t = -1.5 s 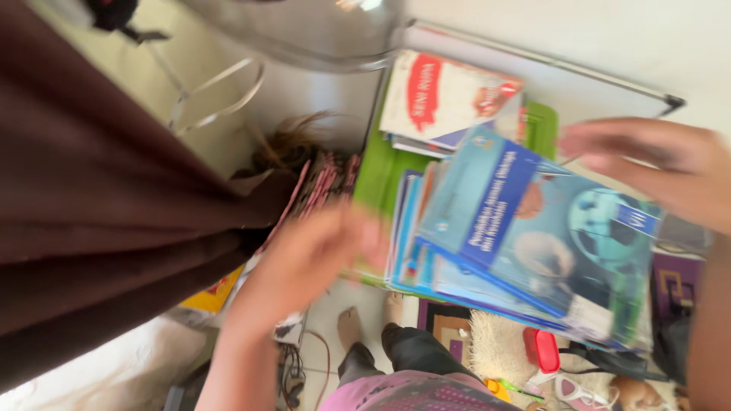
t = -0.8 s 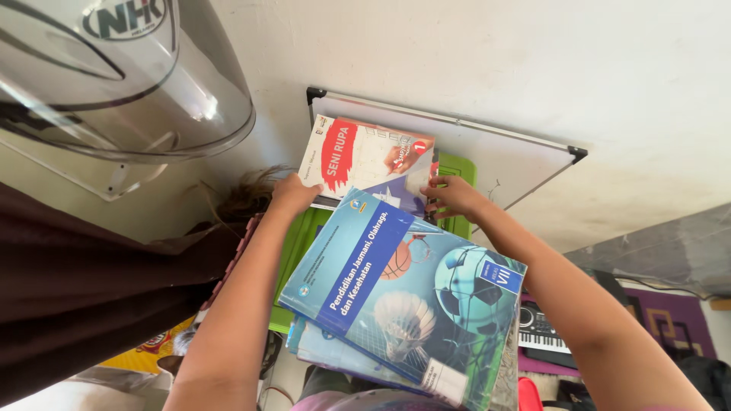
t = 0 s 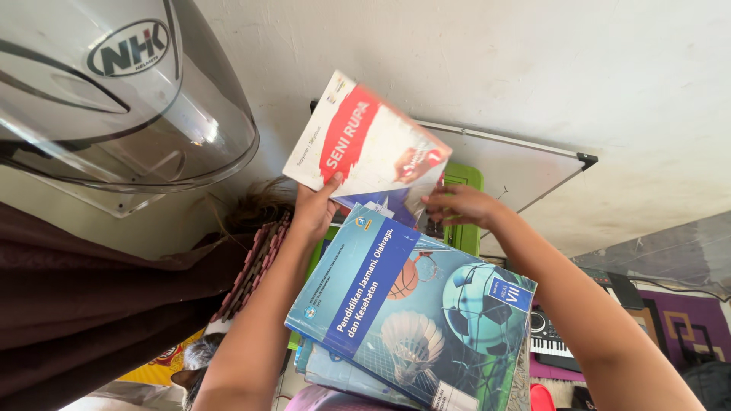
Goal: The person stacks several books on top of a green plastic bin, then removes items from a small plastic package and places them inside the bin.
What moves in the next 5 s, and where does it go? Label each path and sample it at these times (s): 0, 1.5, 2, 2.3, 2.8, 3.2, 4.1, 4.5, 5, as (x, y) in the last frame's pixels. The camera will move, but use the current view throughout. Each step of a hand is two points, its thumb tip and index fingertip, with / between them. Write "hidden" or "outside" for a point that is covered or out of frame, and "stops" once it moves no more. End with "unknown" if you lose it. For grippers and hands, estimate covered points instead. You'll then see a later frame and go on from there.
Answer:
white and red Seni Rupa textbook: (368, 154) (454, 180) (371, 210) (372, 225) (411, 212) (439, 228) (451, 324) stops
dark Seni Tari textbook with dancer: hidden hidden hidden hidden hidden (338, 170) (386, 190) (393, 191) (488, 110)
left hand: (339, 177)/(326, 158) (334, 129)/(416, 138) (308, 201)/(368, 201) (312, 204)/(361, 203) (314, 159)/(384, 148) (362, 239)/(350, 199) (335, 214)/(314, 202) (341, 205)/(332, 192) (370, 102)/(369, 84)
right hand: (424, 199)/(429, 197) (529, 140)/(515, 88) (502, 159)/(471, 143) (522, 133)/(499, 117) (506, 152)/(494, 107) (489, 203)/(471, 153) (447, 209)/(457, 192) (444, 214)/(444, 206) (594, 131)/(580, 122)

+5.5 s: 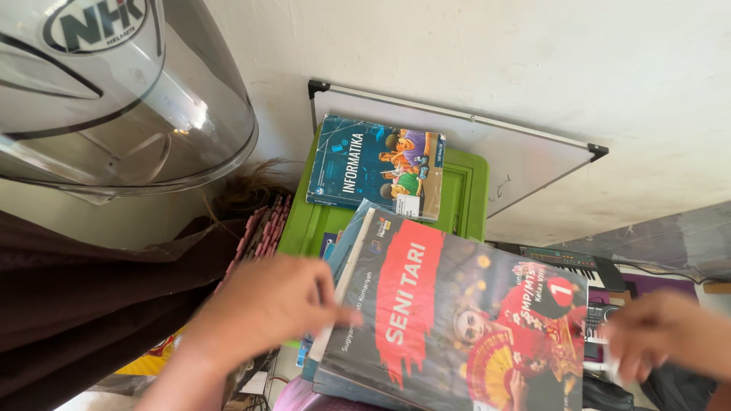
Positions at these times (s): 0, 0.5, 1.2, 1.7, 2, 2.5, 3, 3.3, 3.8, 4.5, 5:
dark Seni Tari textbook with dancer: (455, 320) (455, 320) (455, 320) (455, 320) (455, 320) (455, 320) (455, 320) (455, 320) (452, 329) (530, 314) (498, 224)
teal Informatika textbook: (377, 168) (377, 168) (400, 179) (425, 189) (417, 180) (407, 167) (402, 183) (405, 183) (405, 183) (405, 183) hidden
left hand: (364, 330)/(330, 316) (351, 200)/(314, 165) (340, 205)/(325, 169) (355, 189)/(351, 162) (363, 180)/(347, 140) (358, 152)/(337, 141) (355, 171)/(330, 158) (382, 217)/(371, 199) (402, 269)/(392, 190) (420, 265)/(415, 209) (390, 189)/(377, 143)
right hand: (592, 346)/(608, 356) (441, 200)/(449, 186) (449, 198)/(457, 185) (469, 190)/(467, 172) (457, 199)/(460, 169) (453, 174)/(455, 171) (456, 189)/(468, 170) (613, 254)/(568, 265) (541, 350)/(539, 335) (665, 359)/(680, 368) (586, 258)/(573, 242)

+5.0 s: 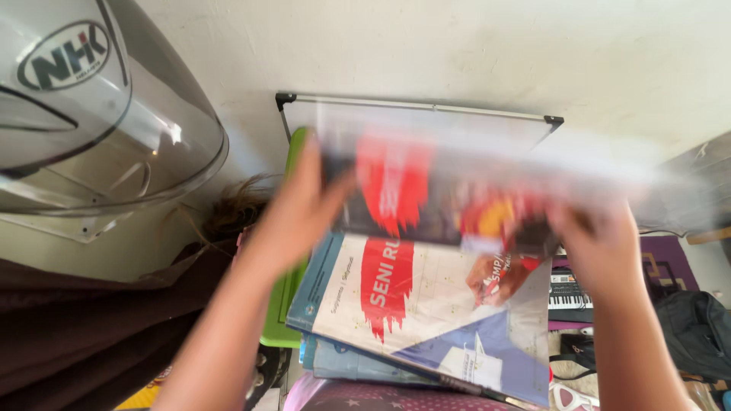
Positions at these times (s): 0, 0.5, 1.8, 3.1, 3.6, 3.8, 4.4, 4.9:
white and red Seni Rupa textbook: (434, 299) (434, 299) (434, 299) (475, 272) (394, 125) (382, 171) (379, 176) (376, 174)
dark Seni Tari textbook with dancer: (457, 188) (378, 172) (376, 175) (377, 198) (377, 198) hidden hidden hidden
left hand: (356, 176)/(337, 136) (330, 166)/(322, 155) (332, 224)/(323, 184) (375, 253)/(362, 221) (333, 130)/(330, 110) (329, 176)/(326, 160) (335, 221)/(328, 176) (335, 221)/(317, 165)
right hand: (551, 211)/(538, 199) (428, 185)/(436, 175) (434, 182)/(438, 174) (556, 291)/(556, 282) (455, 130)/(457, 115) (428, 173)/(435, 164) (419, 214)/(444, 156) (424, 223)/(425, 170)

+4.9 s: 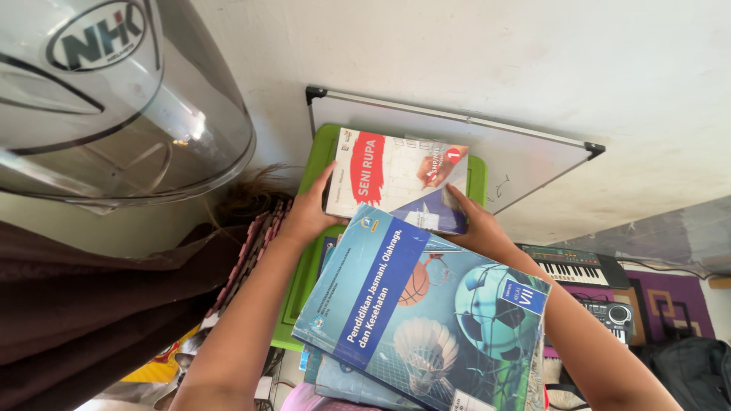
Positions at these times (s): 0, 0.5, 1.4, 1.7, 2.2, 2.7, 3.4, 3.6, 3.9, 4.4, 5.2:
blue sports textbook with balls on cover: (423, 308) (423, 308) (427, 323) (448, 337) (502, 363) (502, 370) (414, 159) (409, 169) (410, 181) (410, 180) (415, 184)
left hand: (349, 224)/(337, 164) (347, 220)/(334, 159) (364, 248)/(357, 222) (404, 294)/(366, 232) (428, 331)/(381, 223) (376, 339)/(371, 293) (361, 144)/(342, 131) (360, 160)/(341, 150) (366, 224)/(340, 155) (362, 226)/(338, 166) (346, 229)/(325, 182)
right hand: (441, 240)/(450, 184) (444, 238)/(456, 186) (569, 293)/(533, 288) (534, 342)/(524, 324) (592, 388)/(628, 385) (596, 377)/(612, 341) (457, 167)/(462, 171) (447, 176)/(474, 173) (449, 204)/(481, 176) (442, 241)/(482, 187) (488, 246)/(479, 227)

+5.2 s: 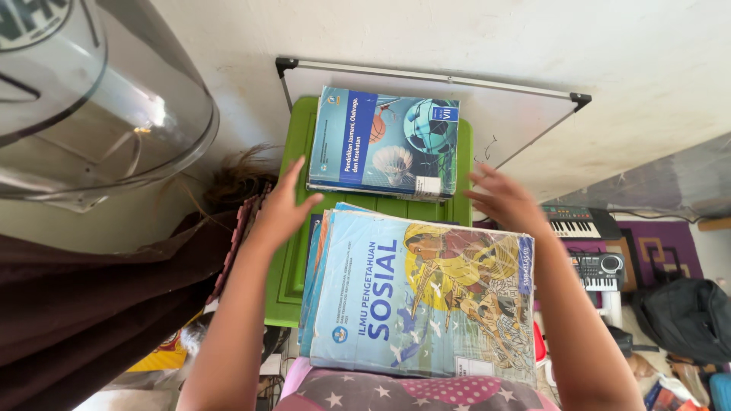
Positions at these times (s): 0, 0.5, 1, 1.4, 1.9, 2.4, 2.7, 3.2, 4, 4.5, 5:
pale blue and yellow Sosial textbook: (423, 297) (441, 302) (497, 294) (462, 307) (430, 164) (384, 137) (387, 133) stops
bright blue science textbook with rhino: (405, 287) (405, 287) (405, 287) (405, 287) (405, 287) (405, 287) (405, 287) (405, 287) (405, 287) (453, 300) (466, 282)
left hand: (326, 198)/(300, 153) (396, 273)/(337, 215) (378, 269)/(377, 233) (342, 291)/(344, 262) (328, 181)/(311, 149) (332, 135)/(321, 135) (342, 132)/(311, 104) (348, 182)/(319, 126) (346, 253)/(303, 208) (377, 301)/(352, 264) (364, 265)/(348, 231)
right hand: (470, 202)/(459, 183) (508, 302)/(502, 297) (576, 330)/(591, 316) (536, 302)/(565, 283) (497, 185)/(502, 165) (430, 148)/(445, 150) (429, 149)/(457, 138) (432, 194)/(455, 125) (498, 267)/(503, 242) (512, 319)/(517, 303) (549, 303)/(584, 283)

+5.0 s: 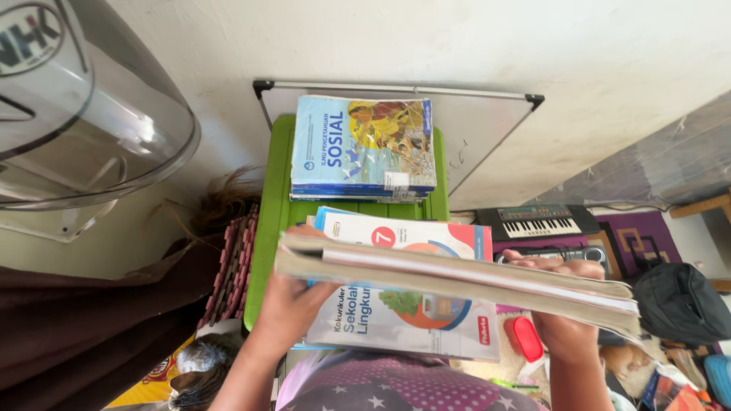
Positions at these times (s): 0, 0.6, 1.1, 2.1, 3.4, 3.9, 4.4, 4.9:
bright blue science textbook with rhino: (451, 283) (397, 183) (365, 132) (367, 182) stops
white Sekolah Ramah Lingkungan textbook: (405, 297) (405, 297) (405, 297) (405, 297) (422, 256) (369, 126) (371, 131) (372, 132)
left hand: (351, 276)/(333, 244) (323, 186)/(300, 154) (321, 120)/(296, 111) (320, 190)/(284, 139) (328, 261)/(317, 232) (310, 129)/(302, 121) (339, 186)/(309, 123) (321, 236)/(292, 175)
right hand: (534, 297)/(564, 274) (477, 177)/(475, 162) (413, 120)/(419, 129) (441, 196)/(469, 144) (477, 272)/(478, 255) (417, 134)/(434, 124) (419, 146)/(450, 117) (469, 244)/(503, 214)

